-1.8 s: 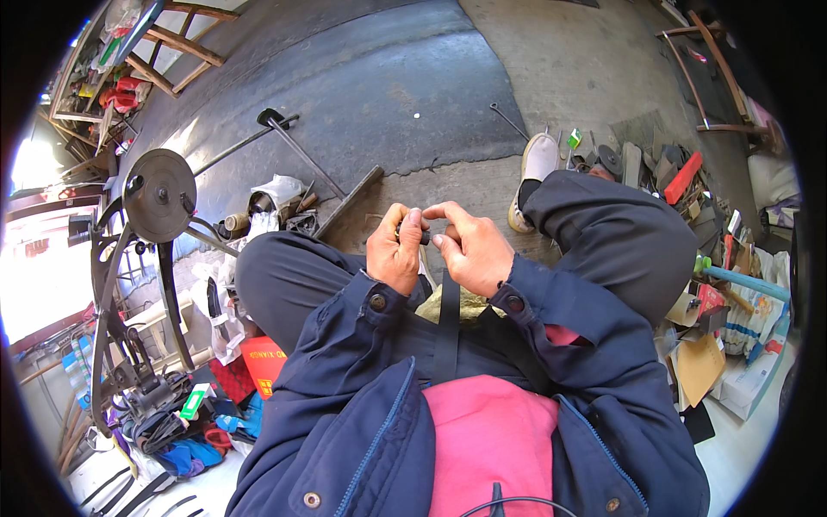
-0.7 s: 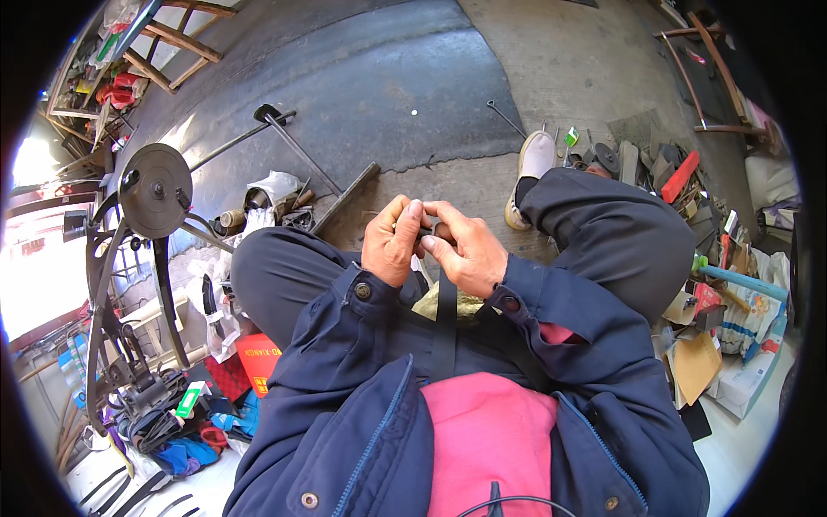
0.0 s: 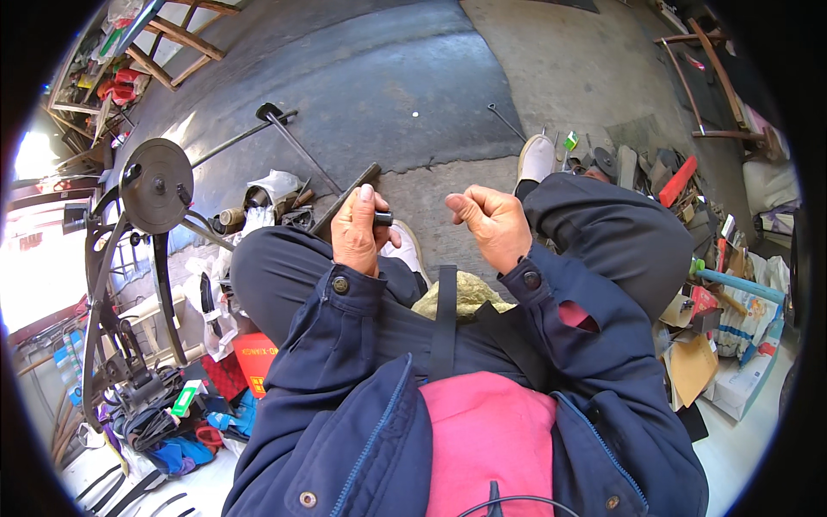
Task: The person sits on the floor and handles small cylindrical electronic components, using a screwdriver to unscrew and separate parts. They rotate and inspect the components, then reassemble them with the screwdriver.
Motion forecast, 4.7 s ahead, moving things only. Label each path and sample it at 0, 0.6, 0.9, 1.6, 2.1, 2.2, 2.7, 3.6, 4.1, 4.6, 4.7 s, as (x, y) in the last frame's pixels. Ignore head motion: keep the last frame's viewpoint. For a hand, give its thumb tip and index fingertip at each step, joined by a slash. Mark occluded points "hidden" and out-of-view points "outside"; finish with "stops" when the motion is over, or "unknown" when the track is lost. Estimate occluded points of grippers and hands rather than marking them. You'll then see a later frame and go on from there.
black cylindrical component with wires: (382, 220) (404, 223) (417, 231) (425, 235) (416, 229) (421, 232) (422, 234) (417, 233) (421, 233) (388, 221) (389, 222)
left hand: (364, 186)/(383, 206) (384, 189)/(405, 211) (406, 197)/(418, 220) (420, 208)/(423, 225) (408, 198)/(417, 220) (414, 201)/(418, 220) (413, 201)/(421, 222) (420, 210)/(418, 226) (423, 212)/(421, 229) (372, 193)/(393, 209) (374, 194)/(396, 211)
right hand: (447, 203)/(453, 222) (432, 227)/(433, 229) (435, 232)/(436, 230) (440, 237)/(432, 223) (440, 233)/(439, 243) (439, 232)/(439, 242) (436, 236)/(435, 245) (438, 238)/(432, 237) (437, 237)/(430, 240) (451, 224)/(440, 224) (447, 227)/(435, 227)

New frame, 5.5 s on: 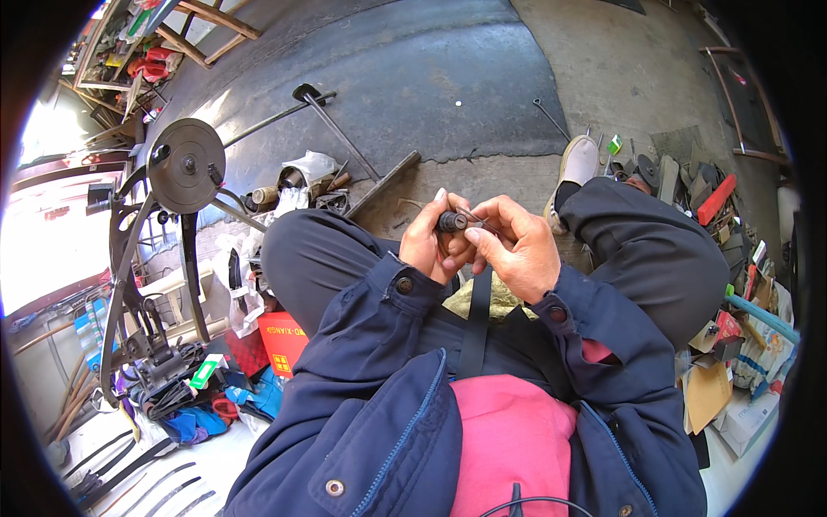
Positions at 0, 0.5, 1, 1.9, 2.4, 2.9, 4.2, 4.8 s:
black cylindrical component with wires: (451, 222) (456, 220) (480, 206) (491, 212) (502, 205) stops
small thin screwdriver: (470, 217) (475, 214) (494, 188) hidden hidden hidden hidden hidden
left hand: (436, 189)/(464, 207) (432, 186)/(467, 208) (477, 221)/(486, 186) (489, 239)/(495, 189) (509, 267)/(501, 182) (493, 237)/(495, 185) (453, 196)/(474, 194) (441, 189)/(457, 202)
right hand: (476, 230)/(472, 222) (479, 227)/(474, 216) (497, 209)/(493, 193) (512, 201)/(494, 193) (519, 195)/(502, 193) (526, 188)/(506, 200) (521, 188)/(503, 209) (521, 185)/(504, 209)

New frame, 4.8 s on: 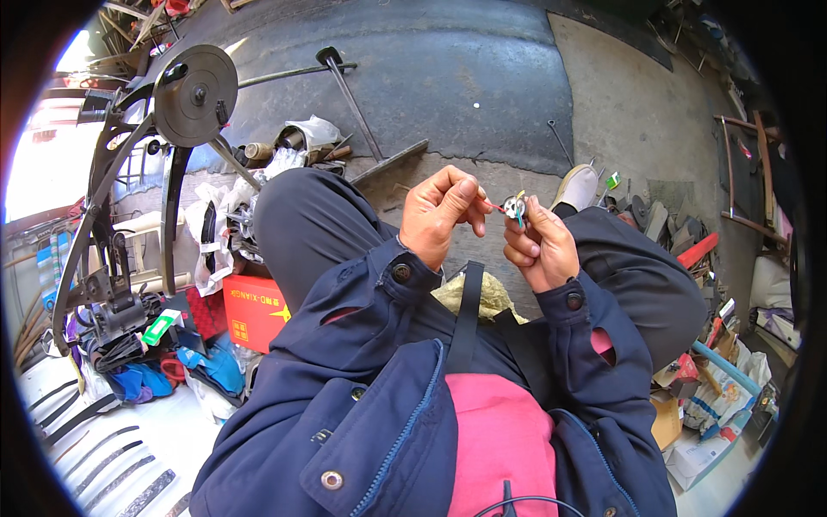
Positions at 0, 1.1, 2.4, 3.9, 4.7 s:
left hand: (468, 179)/(479, 195) (449, 163)/(472, 185) (509, 231)/(509, 221) (502, 207)/(492, 202) (491, 188)/(497, 200)

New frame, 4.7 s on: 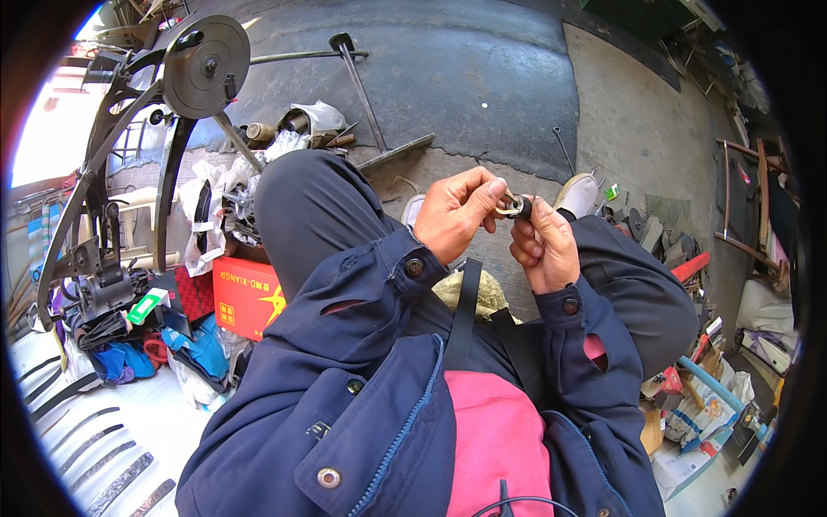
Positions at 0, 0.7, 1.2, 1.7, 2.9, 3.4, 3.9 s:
left hand: (502, 186)/(505, 198) (505, 205)/(502, 207) (504, 200)/(503, 206) (501, 196)/(496, 201) (501, 196)/(504, 192) (493, 186)/(505, 202) (491, 187)/(498, 202)
right hand: (542, 199)/(519, 203) (531, 205)/(520, 198) (536, 203)/(519, 199) (539, 197)/(520, 198) (561, 191)/(535, 207) (560, 192)/(535, 210) (560, 193)/(536, 203)

